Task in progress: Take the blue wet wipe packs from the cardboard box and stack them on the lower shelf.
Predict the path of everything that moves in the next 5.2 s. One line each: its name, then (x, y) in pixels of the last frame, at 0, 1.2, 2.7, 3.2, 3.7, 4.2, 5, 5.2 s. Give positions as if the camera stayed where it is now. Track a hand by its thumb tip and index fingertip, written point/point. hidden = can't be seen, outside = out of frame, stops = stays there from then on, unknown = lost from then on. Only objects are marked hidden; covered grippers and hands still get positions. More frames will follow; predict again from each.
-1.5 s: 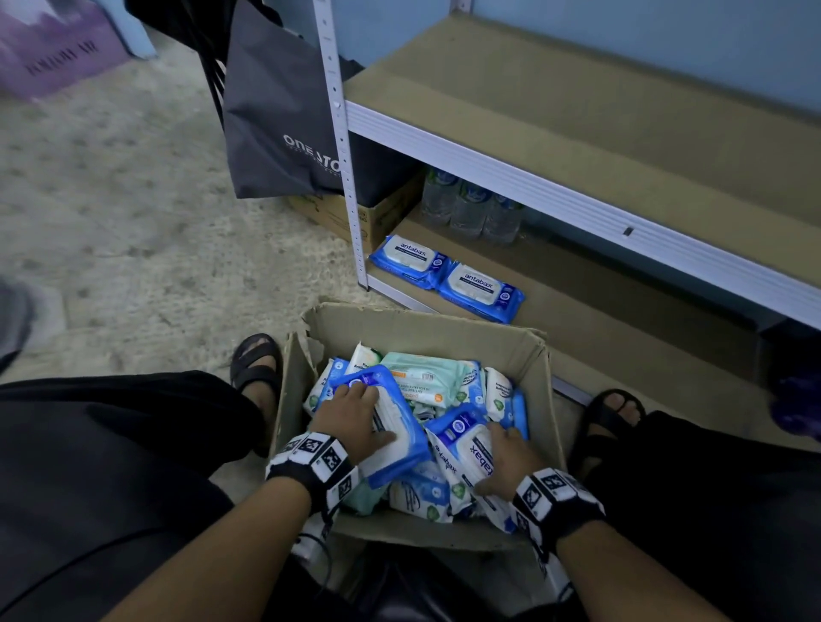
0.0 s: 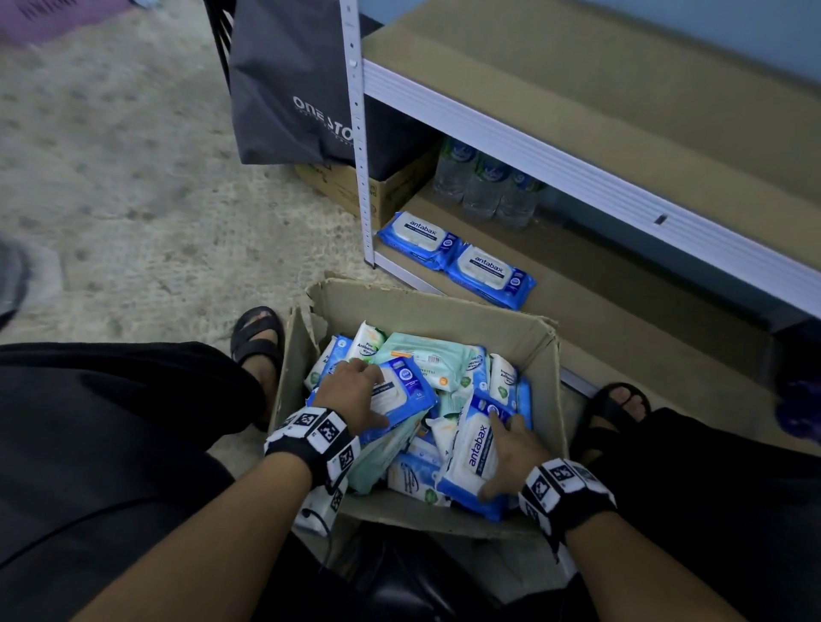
blue Antabax wet wipe pack: (382, 399) (384, 395) (431, 234) (430, 236) (427, 230) (424, 226) stops
blue Antabax wet wipe pack: (477, 455) (463, 456) (497, 263) (490, 259) (487, 257) (489, 259) (495, 265) (495, 265)
left hand: (389, 420)/(380, 376) (386, 428)/(376, 370) (419, 217)/(427, 203) (418, 230)/(434, 205) (413, 237)/(420, 225) (415, 241)/(417, 238) (387, 332)/(390, 308) (383, 396)/(370, 354)
right hand: (476, 497)/(498, 408) (465, 481)/(477, 434) (494, 279)/(512, 266) (488, 274)/(497, 250) (483, 276)/(487, 270) (484, 276)/(491, 250) (477, 368)/(483, 336) (464, 427)/(472, 406)

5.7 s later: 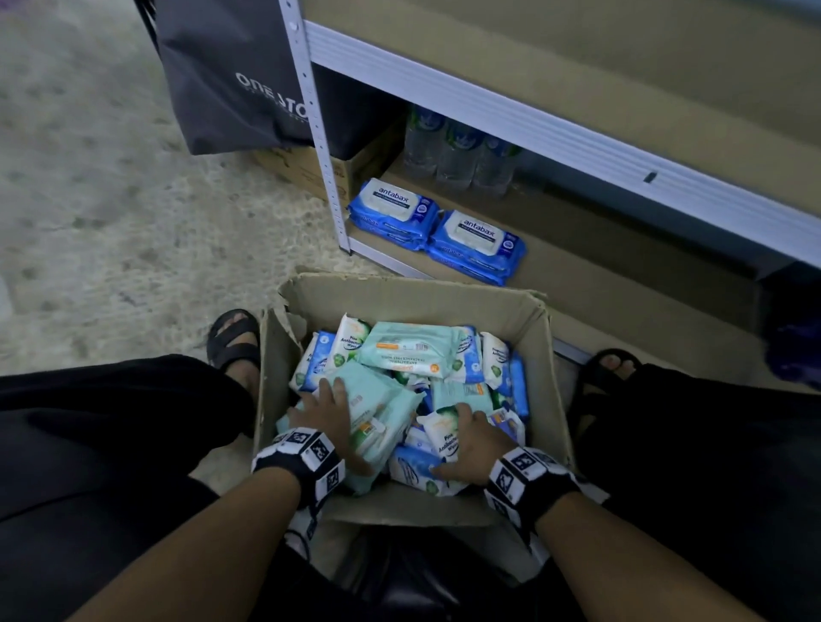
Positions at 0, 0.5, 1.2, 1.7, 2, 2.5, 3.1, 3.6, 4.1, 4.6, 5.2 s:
mint green wipe pack: (349, 400) (351, 394) (365, 396) (374, 418) (379, 411) (365, 402) (355, 373) (354, 426) (364, 425) (364, 414) (367, 413)
mint green wipe pack: (382, 433) (382, 433) (432, 422) (440, 430) (445, 432) (480, 422) (486, 405) (481, 393) (462, 391) (443, 388) (460, 379)
left hand: (372, 468)/(334, 375) (350, 423)/(334, 374) (443, 441)/(415, 391) (382, 439)/(353, 407) (394, 451)/(356, 395) (375, 395)/(346, 370) (363, 380)/(329, 335) (352, 422)/(335, 409) (376, 359)/(343, 344) (352, 409)/(346, 361) (349, 408)/(348, 365)
right hand: (429, 469)/(460, 404) (431, 471)/(445, 422) (497, 390)/(506, 382) (439, 424)/(475, 385) (460, 426)/(482, 393) (511, 383)/(513, 351) (510, 426)/(486, 389) (474, 433)/(491, 384) (390, 403)/(397, 399) (418, 405)/(449, 389) (464, 379)/(474, 383)

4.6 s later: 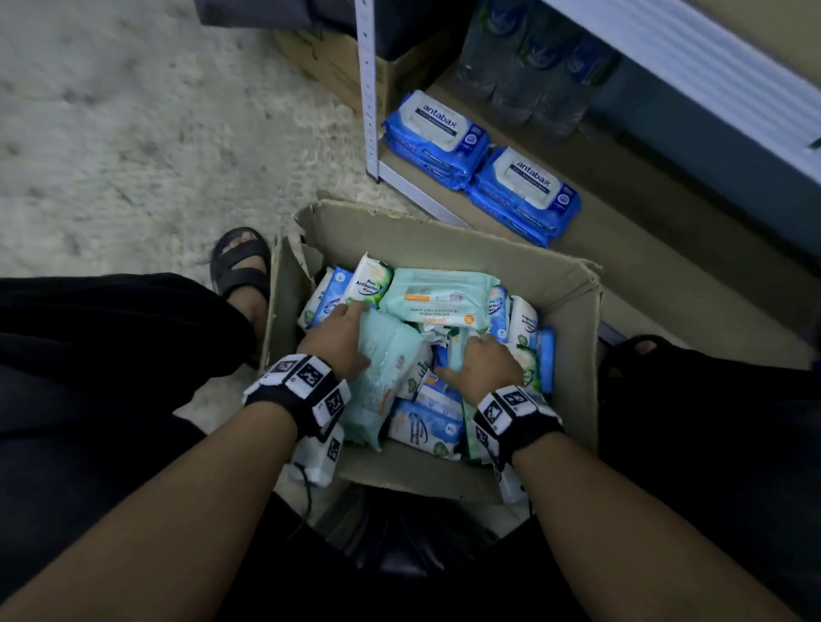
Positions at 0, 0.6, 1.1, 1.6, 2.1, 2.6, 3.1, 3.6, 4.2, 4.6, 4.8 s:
blue Antabax wet wipe pack: hidden (463, 362) (463, 362) (463, 362) (470, 359) (468, 358) (468, 358) (462, 358) (470, 360) (485, 393) (490, 404)
mint green wipe pack: (380, 372) (384, 370) (377, 391) stops
mint green wipe pack: (462, 349) (480, 344) (542, 369) (423, 299) (381, 303) (381, 294) (382, 294) (383, 295) (373, 310) (373, 310) (383, 318)
left hand: (365, 361)/(364, 307) (362, 358)/(365, 312) (363, 358)/(363, 314) (360, 336)/(336, 290) (380, 314)/(377, 301) (392, 322)/(373, 298) (393, 323)/(376, 298) (393, 325)/(375, 298) (445, 348)/(440, 312) (469, 403)/(455, 367) (419, 368)/(408, 325)
right hand: (435, 366)/(470, 353) (491, 347)/(501, 353) (570, 349)/(569, 354) (466, 310)/(465, 310) (501, 342)/(495, 341) (494, 357)/(488, 339) (479, 352)/(486, 343) (475, 356)/(491, 352) (486, 361)/(507, 352) (513, 399)/(498, 387) (546, 423)/(518, 421)

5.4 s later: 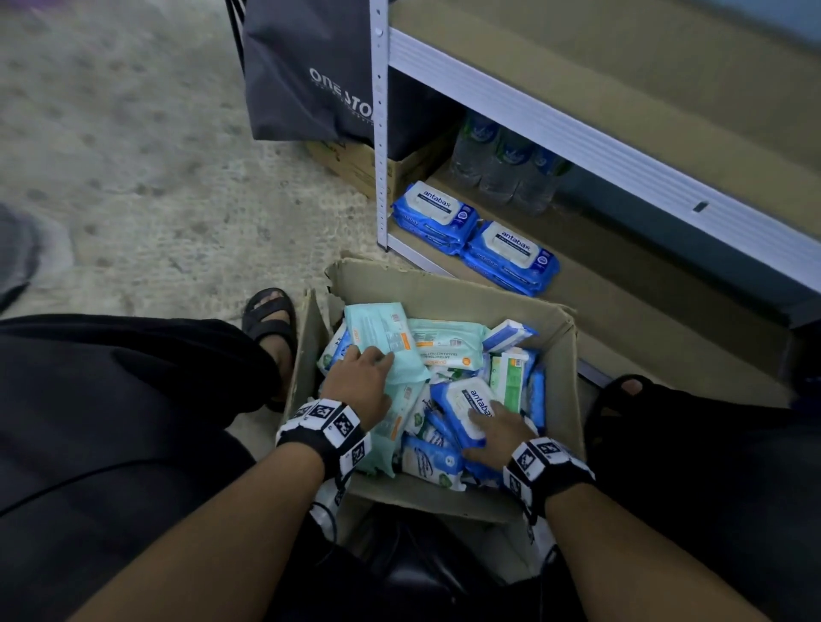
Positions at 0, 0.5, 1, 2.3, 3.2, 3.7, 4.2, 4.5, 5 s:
blue Antabax wet wipe pack: (470, 413) (469, 409) (481, 425) (534, 328) (499, 221) (495, 218) (490, 215) (456, 208) (456, 208)
mint green wipe pack: (385, 344) (385, 343) (387, 345) (408, 364) stops
left hand: (390, 390)/(392, 348) (388, 372)/(387, 358) (399, 372)/(394, 359) (423, 298)/(425, 282) (430, 269)/(431, 271) (430, 270)/(431, 268) (429, 267)/(432, 267) stops
right hand: (459, 453)/(473, 410) (457, 433)/(487, 402) (476, 449)/(502, 409) (538, 368)/(532, 315) (523, 257)/(522, 226) (511, 252)/(513, 240) (510, 254)/(512, 249) (451, 226)/(459, 214) (433, 230)/(425, 202)

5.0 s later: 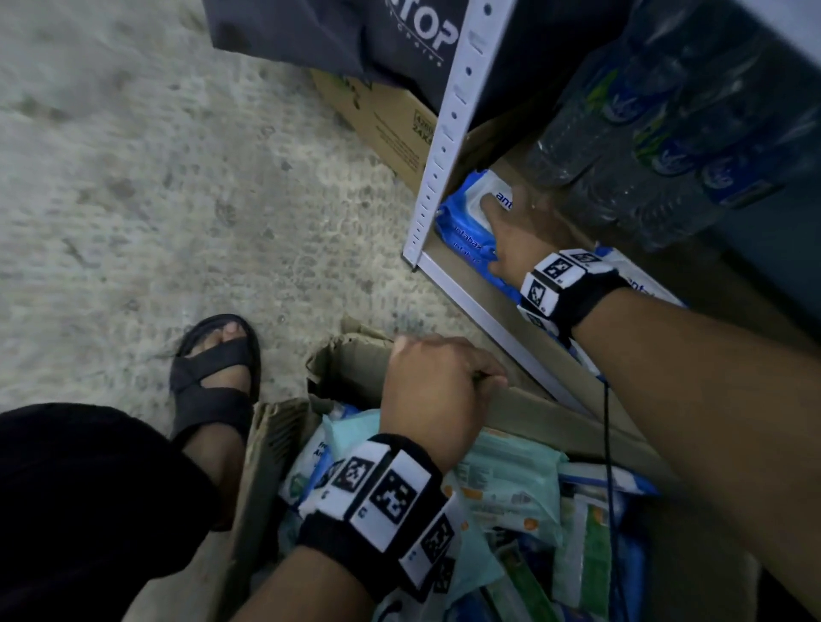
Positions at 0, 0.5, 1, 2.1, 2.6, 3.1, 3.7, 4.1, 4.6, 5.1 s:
blue Antabax wet wipe pack: (494, 223) (505, 220) (521, 224) stops
blue Antabax wet wipe pack: (616, 289) (616, 289) (684, 338) (638, 307) stops
mint green wipe pack: (430, 519) (430, 519) (430, 519) (433, 558) (429, 544) stops
small blue-white antibacterial wipe pack: outside outside outside outside outside outside outside (493, 603) outside outside
small blue-white antibacterial wipe pack: (605, 478) (605, 478) (605, 478) (579, 501) (628, 560) outside outside outside outside outside
left hand: (509, 370)/(508, 375) (509, 373)/(507, 375) (493, 429)/(509, 382) outside/(433, 534) outside outside outside outside outside outside
right hand: (500, 263)/(494, 212) (495, 272)/(506, 214) (592, 391)/(601, 328) (623, 551)/(610, 524) outside outside outside outside outside outside

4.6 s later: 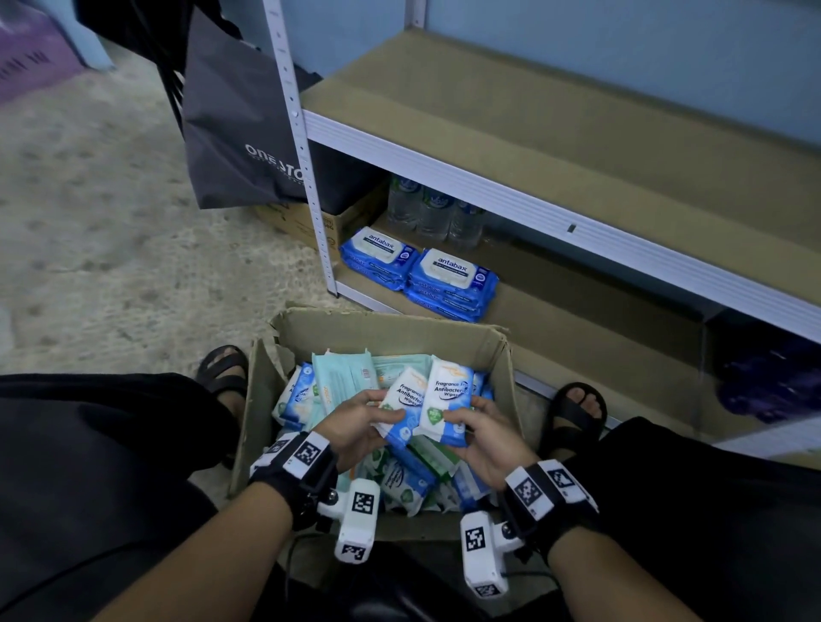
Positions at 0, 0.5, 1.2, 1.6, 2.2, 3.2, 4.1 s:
small blue-white antibacterial wipe pack: (402, 407) (405, 414) (397, 407) (401, 420) (392, 367) (371, 297) (373, 292)
small blue-white antibacterial wipe pack: (445, 401) (447, 400) (443, 409) (441, 407) (455, 356) (403, 299) (403, 305)
left hand: (406, 419)/(400, 400) (405, 411)/(393, 402) (401, 421)/(381, 373) (394, 442)/(404, 386) (397, 372)/(380, 347) (361, 290)/(356, 273) (355, 275)/(354, 276)
right hand: (439, 422)/(450, 403) (443, 414)/(452, 399) (442, 423)/(450, 410) (444, 421)/(448, 405) (443, 369)/(469, 352) (406, 303)/(408, 291) (411, 317)/(411, 303)

